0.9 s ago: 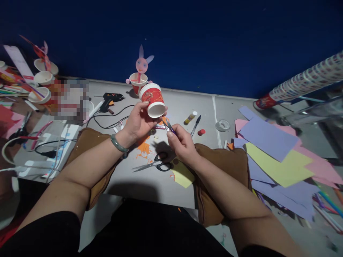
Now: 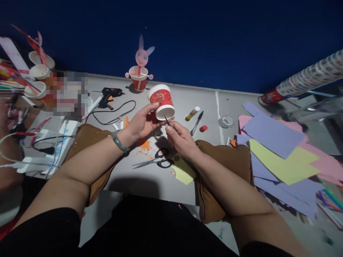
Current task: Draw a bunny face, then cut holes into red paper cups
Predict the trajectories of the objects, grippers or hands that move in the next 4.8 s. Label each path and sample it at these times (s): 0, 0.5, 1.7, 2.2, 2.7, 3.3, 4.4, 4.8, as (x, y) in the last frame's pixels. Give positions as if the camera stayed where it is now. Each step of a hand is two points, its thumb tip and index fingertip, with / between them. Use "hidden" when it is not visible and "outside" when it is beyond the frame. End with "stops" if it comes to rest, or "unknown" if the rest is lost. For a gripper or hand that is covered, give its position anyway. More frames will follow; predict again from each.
red paper cup: (162, 101) (163, 102) (160, 103) (154, 96) (159, 101) (157, 97) (169, 113) (162, 118)
small dark thread snips: (168, 123) (170, 121) (169, 122) (167, 121) (168, 122) (167, 122) (186, 120) (179, 122)
left hand: (160, 103)/(163, 105) (164, 105)/(163, 103) (167, 107)/(164, 107) (157, 98)/(158, 101) (162, 104)/(163, 105) (162, 105)/(159, 97) (167, 121)/(164, 96) (162, 117)/(160, 109)
right hand: (166, 126)/(169, 134) (168, 122)/(172, 131) (166, 124)/(170, 130) (166, 126)/(168, 132) (166, 122)/(170, 132) (164, 126)/(169, 132) (165, 128)/(180, 125) (160, 132)/(176, 128)

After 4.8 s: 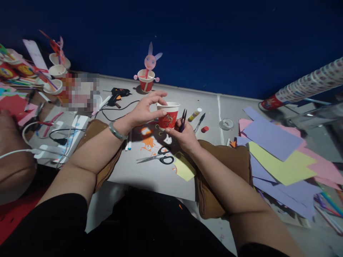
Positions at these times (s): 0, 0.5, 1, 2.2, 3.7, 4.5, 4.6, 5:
red paper cup: (168, 116) (166, 116) (162, 117) (170, 119) (172, 143) (169, 118) stops
small dark thread snips: (183, 121) (181, 122) (181, 120) (191, 125) hidden (192, 124) stops
left hand: (168, 114)/(166, 107) (167, 115)/(164, 113) (163, 108)/(157, 109) (169, 137)/(176, 88) unknown
right hand: (165, 128)/(180, 126) (163, 130)/(177, 127) (170, 120)/(171, 125) (170, 130)/(186, 128) (180, 144)/(177, 147) (170, 133)/(187, 129) stops

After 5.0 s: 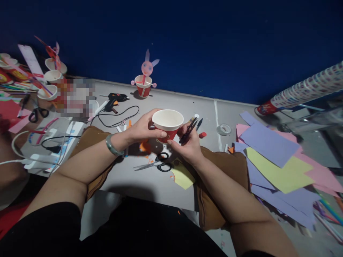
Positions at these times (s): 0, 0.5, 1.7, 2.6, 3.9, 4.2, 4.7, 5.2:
small dark thread snips: (189, 131) (191, 132) (191, 129) (192, 126) (165, 132) (165, 132) (167, 131) (168, 131)
left hand: (168, 136)/(168, 114) (169, 140)/(169, 119) (168, 136)/(169, 130) (162, 130)/(159, 131) (160, 127)/(158, 129) (159, 126)/(159, 127) (160, 126)/(159, 128) (162, 127)/(159, 129)
right hand: (167, 141)/(184, 134) (169, 139)/(187, 134) (170, 135)/(186, 131) (178, 129)/(184, 132) (165, 134)/(167, 144) (166, 132)/(167, 143) (165, 133)/(169, 143) (166, 134)/(171, 142)

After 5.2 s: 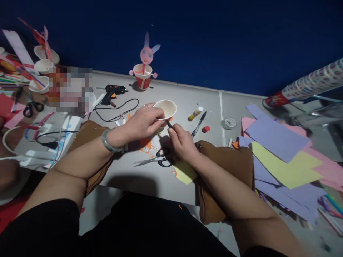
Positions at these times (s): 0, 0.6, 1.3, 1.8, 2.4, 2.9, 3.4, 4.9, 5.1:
red paper cup: (165, 114) (164, 114) (169, 108) (167, 113) (163, 113) stops
small dark thread snips: (169, 125) (170, 124) (176, 120) (176, 127) (174, 127) stops
left hand: (163, 121)/(160, 124) (163, 121)/(161, 124) (168, 121)/(168, 111) (172, 131)/(166, 97) (170, 126)/(164, 97) stops
right hand: (167, 128)/(172, 137) (168, 128)/(171, 134) (173, 124)/(176, 132) (173, 130)/(172, 134) stops

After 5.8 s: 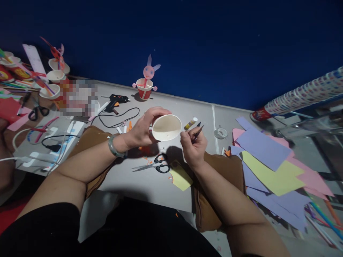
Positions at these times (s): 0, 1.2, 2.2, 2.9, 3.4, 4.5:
red paper cup: (167, 128) (170, 127) (166, 129) (166, 130) (164, 129) (164, 135)
small dark thread snips: (197, 132) (189, 136) (182, 137) (181, 138) (182, 138) (199, 131)
left hand: (167, 140)/(168, 115) (165, 137)/(167, 131) (166, 138)/(167, 119) (165, 138)/(167, 117) (165, 135)/(165, 115) (161, 144)/(171, 120)
right hand: (182, 132)/(190, 139) (168, 138)/(185, 136) (165, 139)/(176, 135) (163, 141)/(175, 135) (165, 140)/(173, 132) (183, 129)/(191, 137)

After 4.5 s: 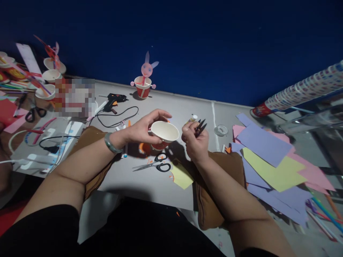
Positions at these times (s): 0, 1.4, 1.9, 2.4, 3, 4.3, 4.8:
red paper cup: (164, 133) (170, 137) (173, 130) (172, 124) (172, 119) (172, 128) (172, 130)
small dark thread snips: (200, 128) (189, 129) (193, 133) (179, 142) (176, 143) (187, 136) (188, 135)
left hand: (161, 142)/(171, 118) (171, 151)/(177, 128) (176, 162)/(183, 133) (180, 160)/(182, 142) (171, 138)/(170, 133) (170, 142)/(168, 108) (168, 140)/(169, 112)
right hand: (183, 127)/(191, 134) (178, 129)/(180, 131) (185, 129)/(186, 131) (176, 140)/(174, 134) (175, 143)/(168, 127) (168, 138)/(176, 123) (168, 138)/(176, 127)

